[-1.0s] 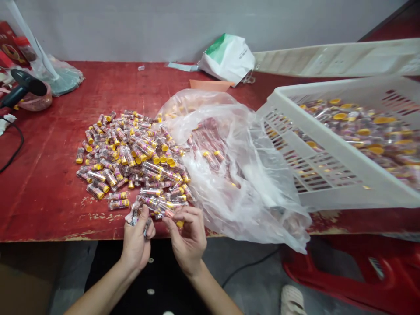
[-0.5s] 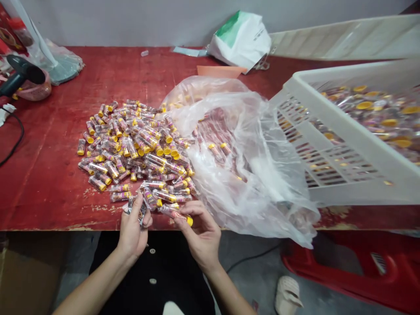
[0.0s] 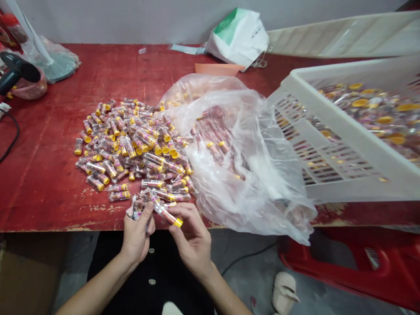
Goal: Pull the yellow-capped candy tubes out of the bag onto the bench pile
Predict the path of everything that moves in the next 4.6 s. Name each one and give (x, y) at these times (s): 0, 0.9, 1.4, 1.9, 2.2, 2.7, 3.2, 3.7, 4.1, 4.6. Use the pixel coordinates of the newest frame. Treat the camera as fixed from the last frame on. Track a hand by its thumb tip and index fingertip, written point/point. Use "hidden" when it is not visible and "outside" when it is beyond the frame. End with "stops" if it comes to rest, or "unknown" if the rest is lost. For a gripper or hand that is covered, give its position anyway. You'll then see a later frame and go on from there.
bunch of small printed labels: (136, 207) (102, 197) (90, 191) (112, 205) (109, 206) (120, 207) (119, 205) (114, 206) (123, 217) (110, 204)
yellow-capped candy tube: (167, 214) (118, 188) (107, 167) hidden hidden hidden hidden hidden hidden hidden
yellow-capped candy tube: hidden hidden hidden (144, 190) (146, 195) (156, 198) (149, 210) (140, 210) (134, 205) (121, 191)
left hand: (154, 202)/(147, 211) (115, 188)/(112, 198) (105, 181)/(101, 177) (119, 186)/(118, 183) (117, 187)/(114, 185) (130, 190)/(128, 187) (135, 196)/(134, 192) (129, 200)/(131, 201) (138, 207)/(140, 205) (126, 192)/(122, 192)
right hand: (172, 224)/(170, 213) (126, 190)/(119, 188) (214, 134)/(218, 131) (125, 191)/(129, 192) (130, 187)/(136, 198) (159, 199)/(160, 186) (162, 220)/(151, 202) (151, 216)/(139, 203) (148, 210)/(141, 206) (152, 193)/(146, 185)

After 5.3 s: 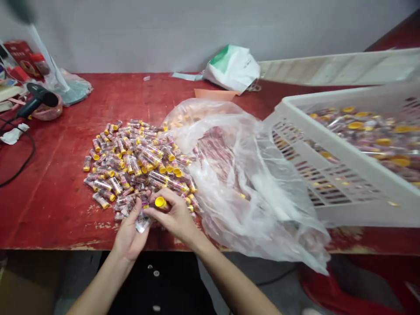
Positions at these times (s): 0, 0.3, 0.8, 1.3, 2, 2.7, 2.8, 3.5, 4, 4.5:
bunch of small printed labels: (138, 221) (131, 222) (131, 219) (131, 220) (131, 219) (124, 221) (112, 211) (120, 216) (147, 219) (134, 218)
yellow-capped candy tube: (160, 204) (159, 209) (165, 210) (168, 213) (159, 231) (138, 211) (125, 199) hidden hidden hidden
yellow-capped candy tube: hidden hidden hidden hidden hidden hidden hidden hidden (210, 143) (167, 211)
left hand: (140, 199)/(142, 193) (142, 210)/(138, 204) (144, 207)/(133, 201) (144, 205)/(137, 196) (147, 211)/(142, 203) (142, 215)/(129, 200) (129, 202)/(119, 191) (130, 205)/(132, 200) (147, 199)/(147, 198) (140, 201)/(133, 196)
right hand: (152, 206)/(156, 203) (150, 211)/(148, 210) (150, 208)/(151, 204) (175, 215)/(176, 201) (177, 244)/(168, 232) (151, 218)/(145, 215) (156, 211)/(152, 202) (228, 157)/(226, 158) (190, 150)/(193, 151) (154, 203)/(153, 203)

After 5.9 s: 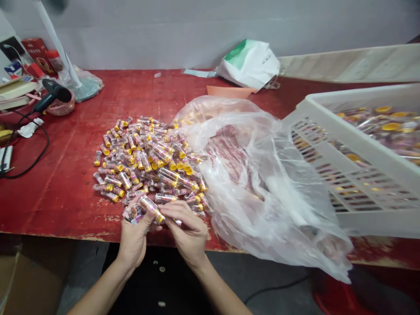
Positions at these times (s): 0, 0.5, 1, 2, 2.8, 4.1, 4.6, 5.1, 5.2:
bunch of small printed labels: (134, 212) (102, 176) (147, 194) (140, 206) (154, 219) (151, 215) (115, 197) (86, 182) (111, 183)
yellow-capped candy tube: (152, 209) (122, 171) hidden hidden hidden hidden hidden hidden hidden
yellow-capped candy tube: hidden hidden (226, 135) (187, 207) (194, 210) (166, 211) hidden hidden hidden
yellow-capped candy tube: hidden hidden hidden hidden hidden hidden hidden (286, 184) (267, 193)
left hand: (155, 209)/(145, 195) (115, 173)/(113, 167) (149, 181)/(149, 178) (157, 195)/(150, 193) (159, 200)/(159, 197) (173, 208)/(167, 202) unknown
right hand: (165, 214)/(161, 212) (223, 147)/(218, 143) (208, 145)/(212, 144) (178, 211)/(177, 202) (208, 209)/(198, 191) (176, 219)/(174, 217) (237, 215)/(230, 211) (271, 183)/(270, 177) (247, 191)/(248, 188)

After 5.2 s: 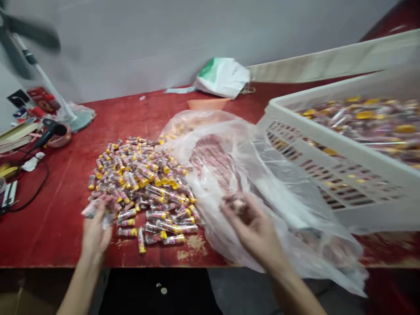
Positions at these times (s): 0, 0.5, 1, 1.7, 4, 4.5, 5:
bunch of small printed labels: (96, 211) (128, 238) (125, 232) (127, 234) hidden hidden hidden
yellow-capped candy tube: (236, 205) (165, 227) (157, 233) (161, 239) hidden hidden hidden
translucent plastic bag of candy tubes: (243, 188) (243, 188) (243, 188) (243, 188) (229, 184) (240, 181) (242, 193)
left hand: (104, 200)/(102, 198) (141, 222)/(136, 216) (131, 212)/(130, 210) (139, 221)/(135, 218) unknown
right hand: (219, 204)/(221, 200) (150, 225)/(154, 227) (166, 232)/(158, 218) (172, 248)/(162, 235) (186, 124)/(189, 123) (198, 101)/(202, 97) (209, 156)/(208, 151)

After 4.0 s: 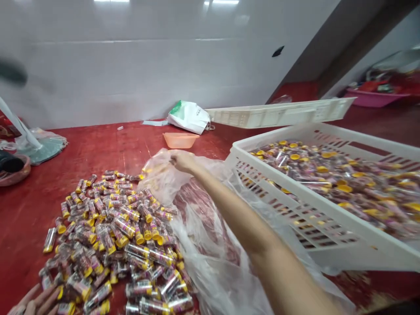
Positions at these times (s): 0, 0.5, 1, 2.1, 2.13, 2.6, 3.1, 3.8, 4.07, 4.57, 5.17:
translucent plastic bag of candy tubes: (220, 236) (241, 250) (236, 259) stops
right hand: (168, 163)/(170, 161) (179, 146)/(181, 141) (194, 198)/(192, 193) outside outside outside outside outside outside outside outside

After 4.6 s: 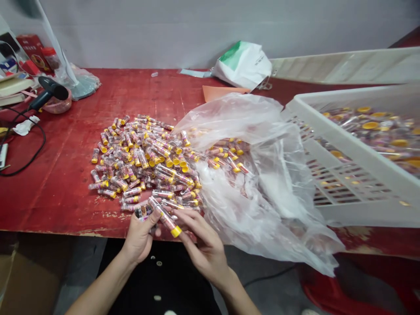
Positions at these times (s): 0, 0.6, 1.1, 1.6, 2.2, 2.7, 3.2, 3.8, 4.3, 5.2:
bunch of small printed labels: (142, 213) (140, 205) (138, 202) (149, 206) (135, 204) (144, 210) (135, 203) (127, 187) (130, 195) (136, 208)
yellow-capped candy tube: (165, 217) (157, 200) (135, 189) hidden hidden hidden hidden hidden hidden hidden
yellow-capped candy tube: hidden hidden hidden (240, 166) (171, 205) (171, 207) (155, 197) (155, 167) hidden hidden
yellow-capped candy tube: hidden hidden hidden hidden hidden hidden hidden hidden (229, 156) (176, 199)
left hand: (161, 208)/(158, 200) (158, 198)/(154, 197) (150, 192)/(147, 187) (152, 190)/(150, 188) (141, 189)/(142, 187) (153, 194)/(151, 193) (156, 197)/(147, 186) (139, 178)/(134, 175) (142, 183)/(139, 181) (143, 187)/(144, 185)
right hand: (182, 230)/(172, 212) (168, 206)/(164, 200) (237, 163)/(232, 160) (224, 164)/(224, 162) (174, 210)/(169, 191) (180, 217)/(176, 200) (165, 211)/(160, 198) (168, 172)/(164, 162) (221, 160)/(221, 158) (175, 203)/(176, 191)

